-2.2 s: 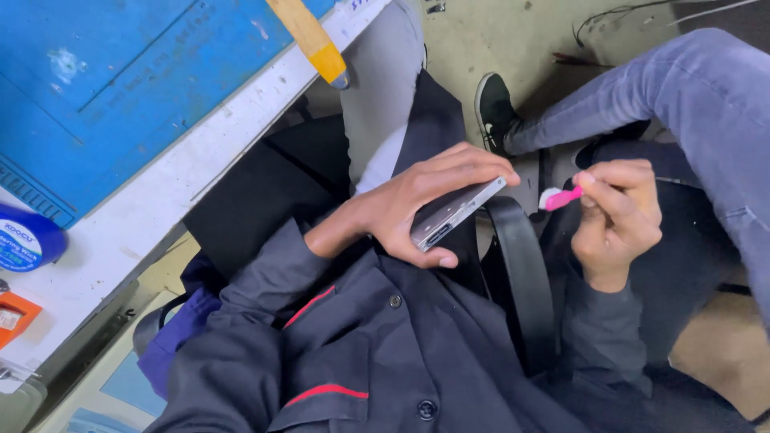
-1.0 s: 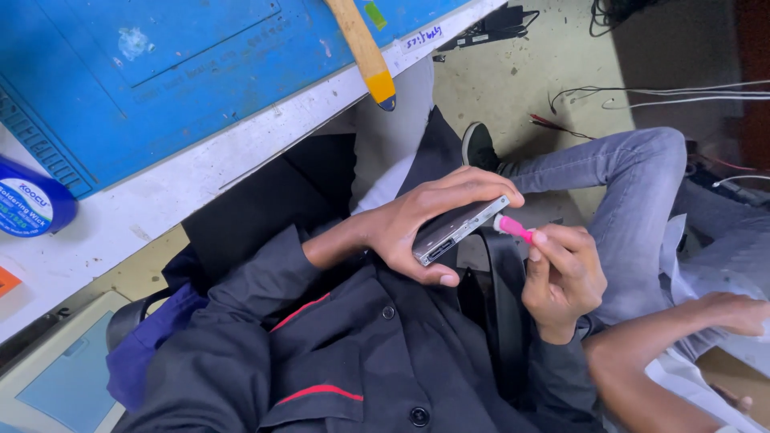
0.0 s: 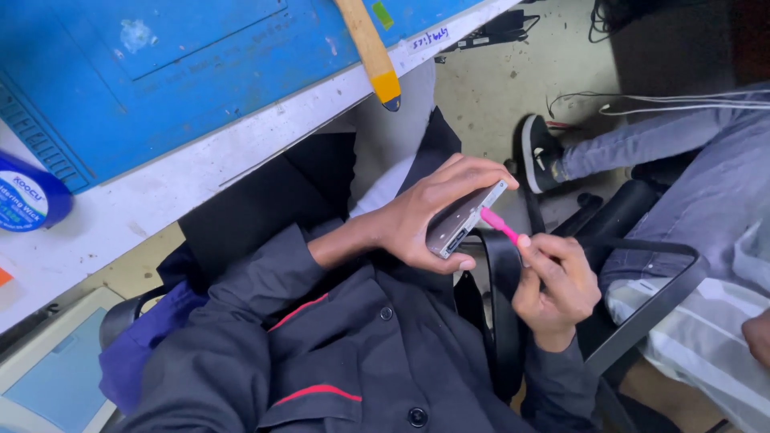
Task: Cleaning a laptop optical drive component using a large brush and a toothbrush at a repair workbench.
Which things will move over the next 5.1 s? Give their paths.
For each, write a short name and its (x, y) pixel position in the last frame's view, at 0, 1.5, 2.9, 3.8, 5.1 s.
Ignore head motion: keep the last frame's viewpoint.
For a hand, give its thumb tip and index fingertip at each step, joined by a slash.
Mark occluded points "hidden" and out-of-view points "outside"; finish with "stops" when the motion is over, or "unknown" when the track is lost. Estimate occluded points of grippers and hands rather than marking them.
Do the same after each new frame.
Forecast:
silver laptop optical drive: (466, 219) (468, 210) (460, 204) (458, 204) (462, 211)
pink toothbrush: (513, 236) (508, 229) (484, 230) (486, 235) (489, 218)
left hand: (473, 268)/(510, 180) (478, 255)/(506, 175) (478, 242)/(495, 163) (472, 241)/(490, 166) (479, 254)/(502, 170)
right hand: (537, 246)/(522, 237) (530, 242)/(518, 232) (497, 253)/(488, 239) (506, 259)/(495, 246) (498, 242)/(492, 227)

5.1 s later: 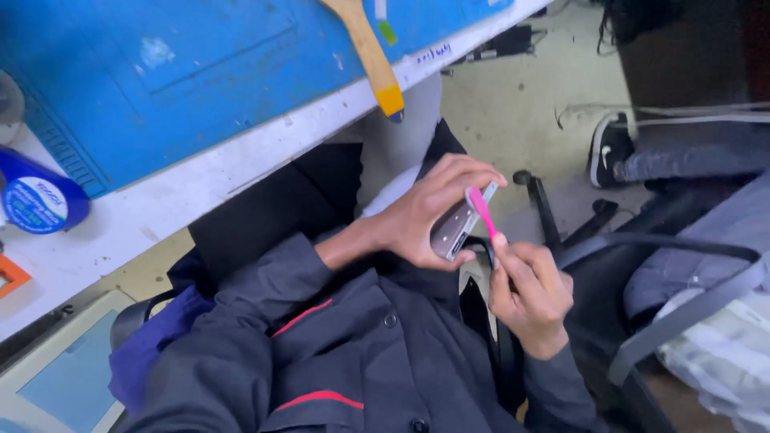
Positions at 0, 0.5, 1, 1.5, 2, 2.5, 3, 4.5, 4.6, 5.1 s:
silver laptop optical drive: (463, 221) (446, 202) (447, 211) (447, 206) (450, 228) (452, 243) (438, 253) hidden hidden hidden
pink toothbrush: (491, 229) (495, 235) (496, 234) (536, 232) (517, 217) (489, 231) (481, 239) outside outside outside
left hand: (480, 264)/(502, 181) (467, 254)/(478, 150) (470, 268)/(483, 158) (437, 259)/(496, 172) (437, 259)/(509, 188) (414, 267)/(518, 183) (396, 230)/(503, 194) unknown
right hand: (501, 253)/(494, 237) (502, 259)/(501, 237) (500, 256)/(501, 237) (539, 247)/(548, 233) (547, 224)/(524, 222) (501, 242)/(495, 251) (502, 253)/(490, 261) outside outside unknown

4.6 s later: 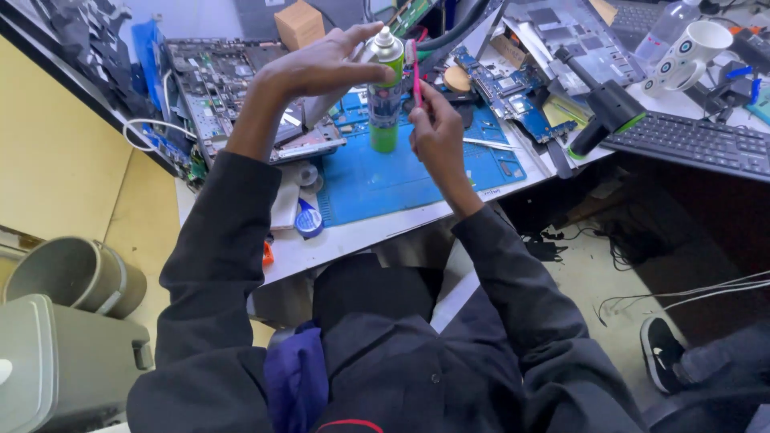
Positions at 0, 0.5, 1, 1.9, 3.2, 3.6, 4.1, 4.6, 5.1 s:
silver laptop optical drive: (322, 103) (322, 96) (320, 98) (325, 112) (324, 112) (346, 161) (369, 213) (403, 228) (481, 258)
pink toothbrush: (416, 84) (387, 77) (383, 71) (379, 68) (385, 88) (428, 107) (430, 150) (503, 192) (505, 253)
left hand: (388, 77)/(379, 24) (384, 83)/(387, 25) (378, 74)/(381, 24) (383, 85)/(380, 24) (369, 77)/(353, 9) (351, 149)/(382, 81) (313, 174)/(418, 135) (352, 178)/(450, 161) (452, 211)/(509, 205)
right hand: (417, 110)/(415, 80) (387, 103)/(395, 67) (375, 111)/(391, 68) (370, 110)/(385, 73) (377, 117)/(386, 78) (436, 125)/(425, 100) (451, 165)/(435, 154) (525, 206)/(504, 194) (515, 276)/(512, 254)

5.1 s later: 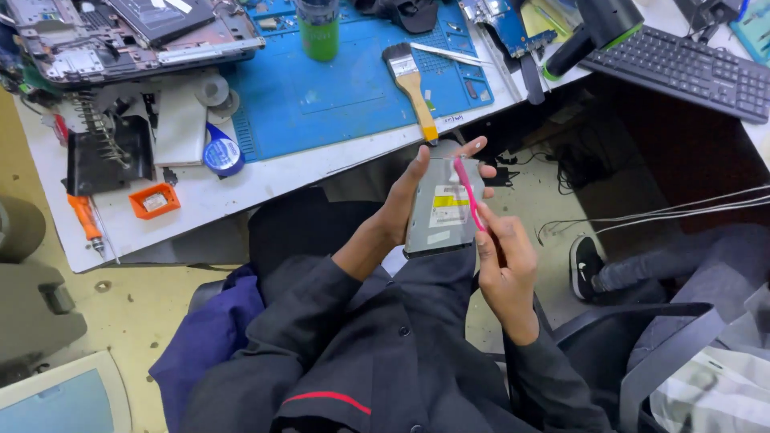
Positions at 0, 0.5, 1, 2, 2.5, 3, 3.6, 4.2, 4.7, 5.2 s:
silver laptop optical drive: (444, 206) (448, 212) (445, 221) (454, 224) (448, 225) (452, 216) (456, 221) (449, 220) (448, 217) (447, 224)
pink toothbrush: (472, 202) (465, 210) (462, 217) (470, 223) (477, 222) (453, 235) (456, 231) (460, 217) (434, 234) (467, 215)
left hand: (412, 149)/(480, 141) (423, 153)/(487, 150) (428, 167)/(484, 159) (437, 167)/(499, 168) (444, 169)/(498, 171) (446, 170)/(499, 159) (441, 180)/(489, 164) (431, 181)/(481, 164) (420, 167)/(482, 160) (415, 173)/(481, 168)
right hand: (481, 230)/(480, 203) (472, 234)/(467, 214) (477, 245)/(466, 226) (481, 249)/(473, 231) (492, 243)/(476, 229) (465, 262)/(455, 241) (467, 259)/(457, 235) (469, 248)/(461, 225) (450, 260)/(437, 237) (477, 244)/(467, 221)

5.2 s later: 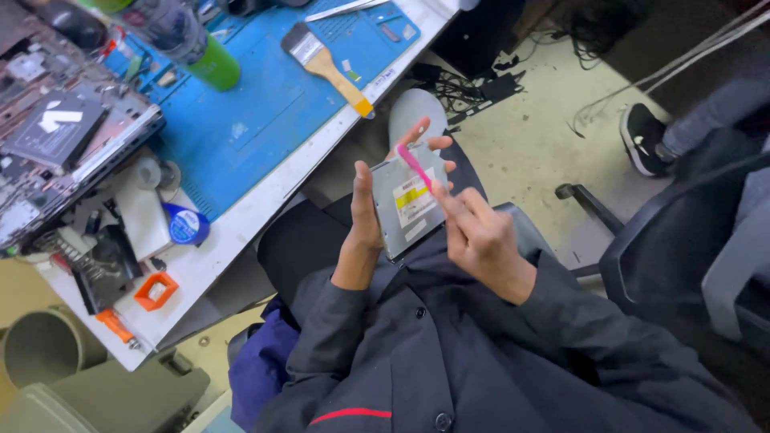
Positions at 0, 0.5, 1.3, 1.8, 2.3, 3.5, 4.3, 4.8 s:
pink toothbrush: (427, 180) (424, 192) (403, 215) (402, 209) (484, 150) (434, 181) (429, 185) (424, 189)
left hand: (347, 166)/(426, 121) (335, 158)/(415, 116) (340, 159)/(415, 115) (333, 159)/(398, 107) (325, 151)/(402, 111) (346, 156)/(406, 115) (370, 164)/(397, 116) (371, 172)/(405, 119)
right hand: (451, 206)/(428, 188) (447, 219)/(427, 202) (427, 241)/(407, 227) (429, 232)/(408, 218) (498, 174)/(485, 147) (453, 193)/(436, 184) (442, 203)/(433, 194) (434, 205)/(427, 200)

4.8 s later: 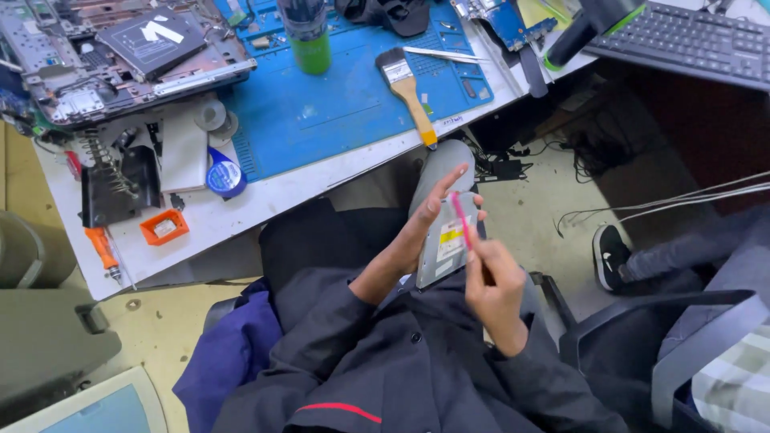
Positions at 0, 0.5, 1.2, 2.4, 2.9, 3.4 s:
silver laptop optical drive: (446, 241) (446, 237) (443, 241) (456, 253) (452, 245) (446, 230)
pink toothbrush: (466, 231) (447, 251) (455, 238) (463, 233) (474, 237) (494, 233)
left hand: (433, 199)/(465, 166) (423, 195)/(461, 163) (428, 200)/(460, 169) (447, 219)/(470, 174) (437, 209)/(464, 163) (424, 195)/(451, 147)
right hand: (470, 248)/(465, 241) (451, 267)/(445, 257) (460, 262)/(458, 259) (470, 263)/(463, 238) (477, 262)/(470, 238) (498, 253)/(492, 227)

